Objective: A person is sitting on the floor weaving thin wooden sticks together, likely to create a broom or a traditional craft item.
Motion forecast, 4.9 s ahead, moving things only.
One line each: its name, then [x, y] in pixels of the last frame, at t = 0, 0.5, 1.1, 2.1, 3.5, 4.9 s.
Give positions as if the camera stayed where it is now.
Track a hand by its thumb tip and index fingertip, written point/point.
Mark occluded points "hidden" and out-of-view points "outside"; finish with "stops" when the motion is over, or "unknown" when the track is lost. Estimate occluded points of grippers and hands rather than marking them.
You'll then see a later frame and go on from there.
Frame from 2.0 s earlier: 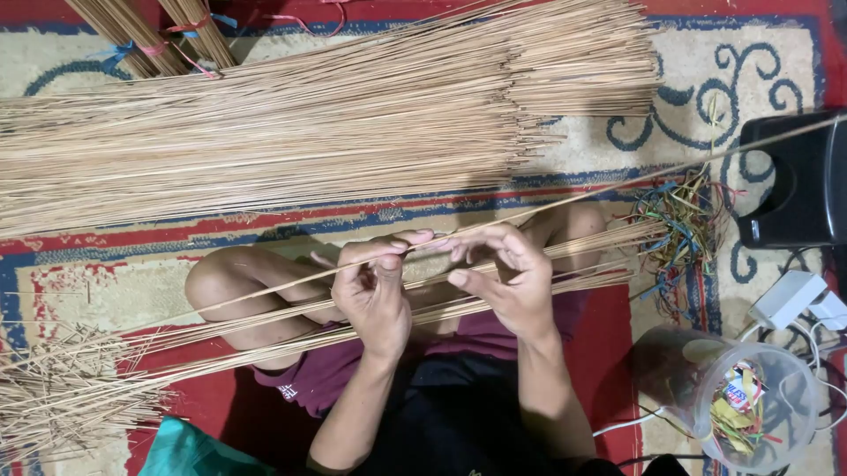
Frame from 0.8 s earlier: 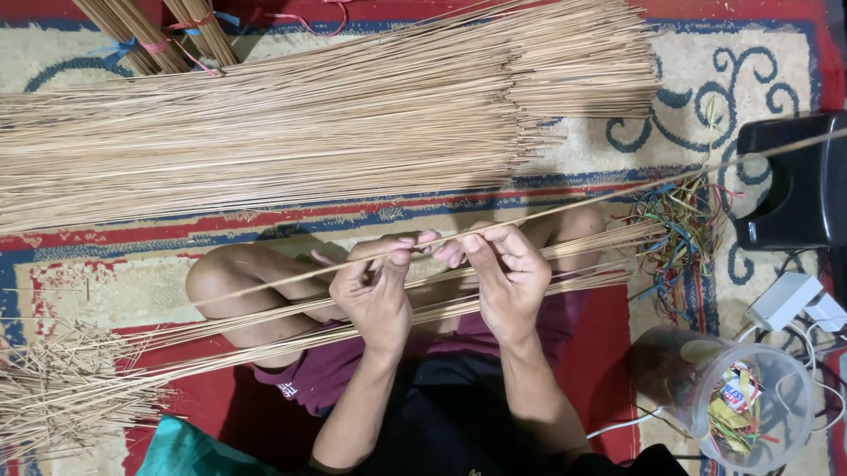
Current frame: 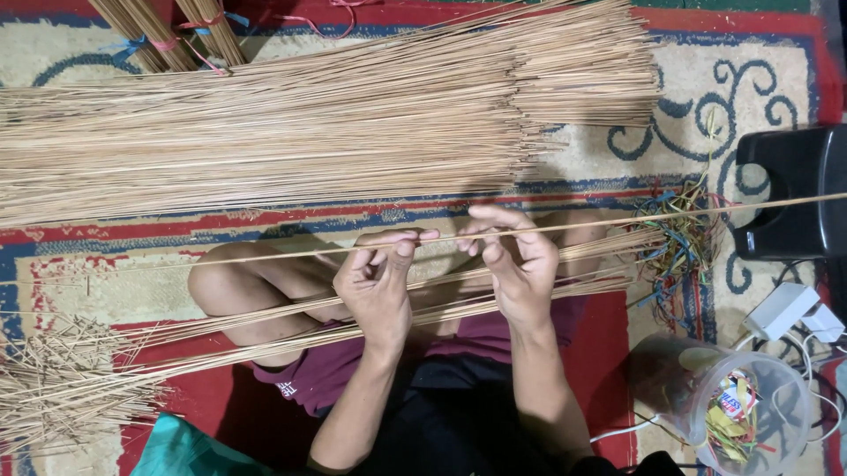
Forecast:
long thin wooden stick: [421, 242] [425, 243] [416, 244] [420, 250] [401, 234] [409, 249]
left hand: [415, 238]/[414, 238] [424, 243]/[396, 244] [439, 245]/[406, 241] [436, 251]/[402, 251] [399, 237]/[361, 242] [431, 250]/[395, 252]
right hand: [488, 245]/[475, 210] [450, 241]/[448, 237] [464, 237]/[459, 233] [477, 259]/[468, 225] [538, 213]/[492, 215] [471, 224]/[478, 232]

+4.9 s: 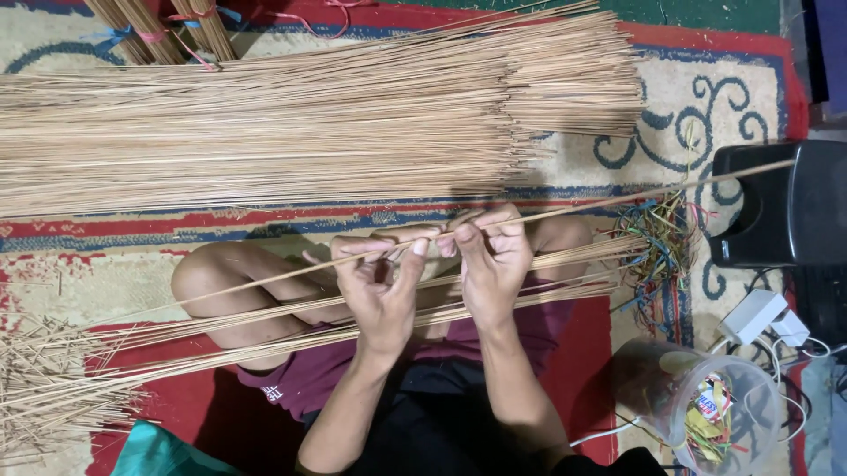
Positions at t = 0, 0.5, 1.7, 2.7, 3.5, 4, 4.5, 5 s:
long thin wooden stick: [401, 246] [400, 253] [421, 226] [412, 239] [412, 245] [412, 243] [412, 247] [406, 246]
left hand: [423, 247]/[387, 249] [439, 253]/[399, 255] [371, 236]/[402, 226] [368, 245]/[400, 247] [384, 257]/[413, 258] [367, 258]/[401, 256] [378, 257]/[409, 256] [390, 251]/[416, 232]
right hand: [463, 223]/[469, 231] [475, 237]/[477, 229] [470, 233]/[463, 260] [493, 236]/[472, 216] [489, 230]/[477, 229] [520, 222]/[508, 231] [459, 239]/[442, 243] [446, 257]/[434, 262]

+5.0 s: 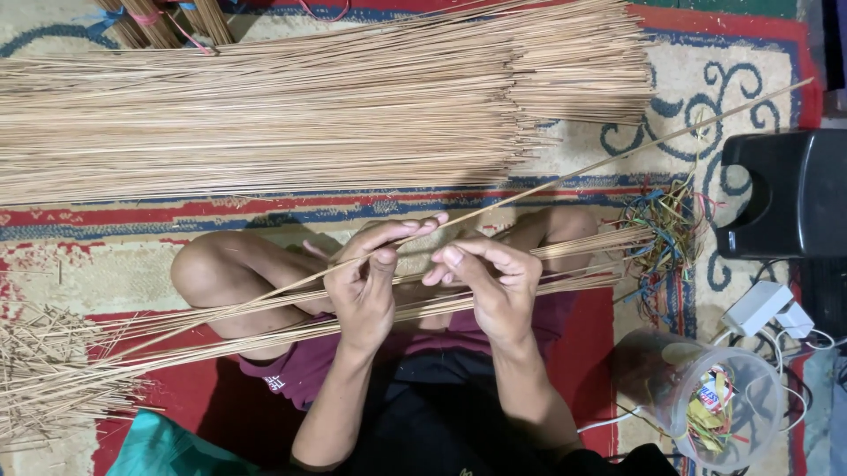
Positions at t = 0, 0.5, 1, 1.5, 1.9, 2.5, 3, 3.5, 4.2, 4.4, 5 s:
long thin wooden stick: [408, 241] [410, 246] [402, 236] [408, 228] [421, 238] [422, 266] [417, 250] [421, 259] [415, 257] stops
left hand: [391, 246]/[417, 226] [407, 249]/[432, 234] [373, 247]/[408, 210] [361, 243]/[409, 208] [353, 247]/[386, 220] [449, 255]/[449, 251] [411, 244]/[399, 227] [449, 256]/[396, 229] [421, 236]/[384, 239] [433, 245]/[421, 228] [439, 246]/[439, 230]
right hand: [448, 251]/[436, 257] [449, 232]/[427, 242] [449, 226]/[440, 232] [446, 283]/[452, 298] [531, 201]/[511, 198] [493, 230]/[491, 241] [495, 237]/[484, 234] [474, 254]/[465, 253] [463, 258]/[453, 255] [480, 245]/[467, 244] [473, 249]/[461, 246]

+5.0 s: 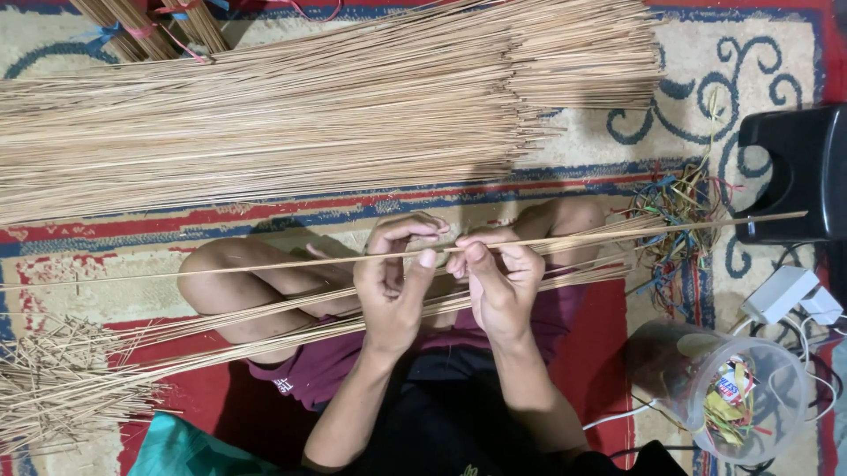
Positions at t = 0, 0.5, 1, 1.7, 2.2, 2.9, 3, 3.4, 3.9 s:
left hand: [434, 245]/[434, 228] [443, 251]/[443, 244] [442, 256]/[439, 256] [431, 254]/[418, 265] [432, 262]/[421, 270] [436, 256]/[435, 255] [436, 255]/[432, 257] [427, 254]/[423, 258] [425, 258]/[423, 258]
right hand: [471, 246]/[460, 243] [472, 246]/[461, 243] [467, 256]/[460, 253] [452, 258]/[445, 256] [461, 257]/[451, 253] [464, 258]/[458, 252] [460, 259]/[455, 254] [443, 265]/[440, 260] [448, 260]/[442, 257]

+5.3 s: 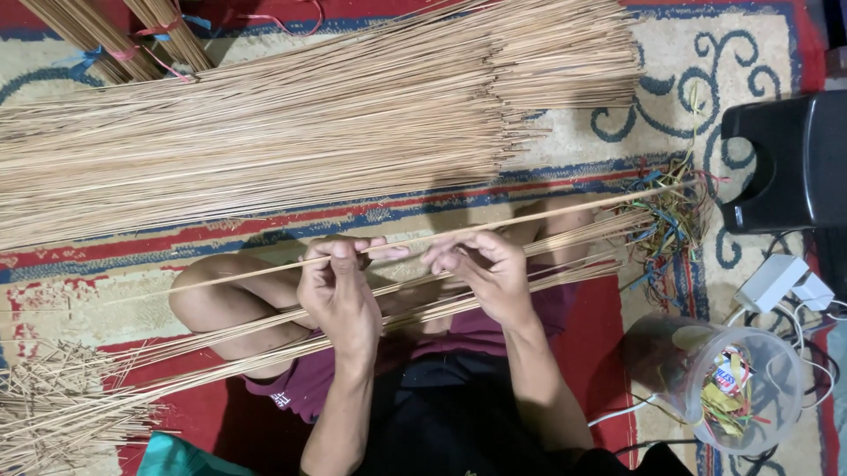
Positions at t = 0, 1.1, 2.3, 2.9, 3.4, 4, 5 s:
long thin wooden stick: [351, 257] [343, 277] [292, 267] [263, 265] [254, 269] [215, 263] [235, 257]
left hand: [333, 240]/[355, 250] [418, 258]/[417, 240] [380, 239]/[362, 241] [378, 233]/[364, 233] [363, 244]/[356, 232] [372, 234]/[382, 226] [380, 231]/[389, 226]
right hand: [438, 256]/[431, 244] [494, 231]/[485, 234] [487, 219]/[478, 216] [491, 218]/[467, 223] [515, 212]/[480, 210] [480, 222]/[489, 212] [484, 205]/[472, 205]

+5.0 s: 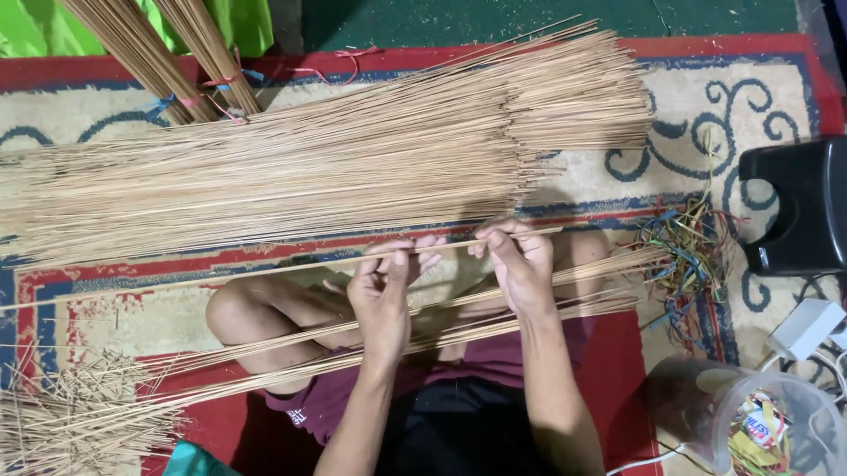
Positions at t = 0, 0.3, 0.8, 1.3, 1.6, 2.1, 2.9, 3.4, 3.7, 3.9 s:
long thin wooden stick: [271, 271] [313, 242] [324, 258] [324, 263] [351, 264] [379, 303] hidden hidden hidden hidden
small bunch of thin wooden sticks: [336, 329] [336, 329] [336, 329] [336, 329] [336, 329] [336, 329] [372, 312] [358, 307] [356, 304] [355, 300]
left hand: [398, 253]/[406, 249] [268, 247]/[292, 238] [238, 267]/[251, 270] [276, 260]/[282, 275] [376, 282]/[376, 293] [401, 309]/[415, 319] [421, 313]/[422, 317] [413, 310]/[415, 310] [416, 306]/[418, 304] [411, 310]/[414, 301]
right hand: [494, 234]/[483, 234] [572, 200]/[571, 199] [596, 203]/[600, 201] [506, 236]/[511, 204] [492, 253]/[482, 241] [591, 208]/[576, 199] [482, 311]/[476, 292] [482, 304]/[481, 297] stops

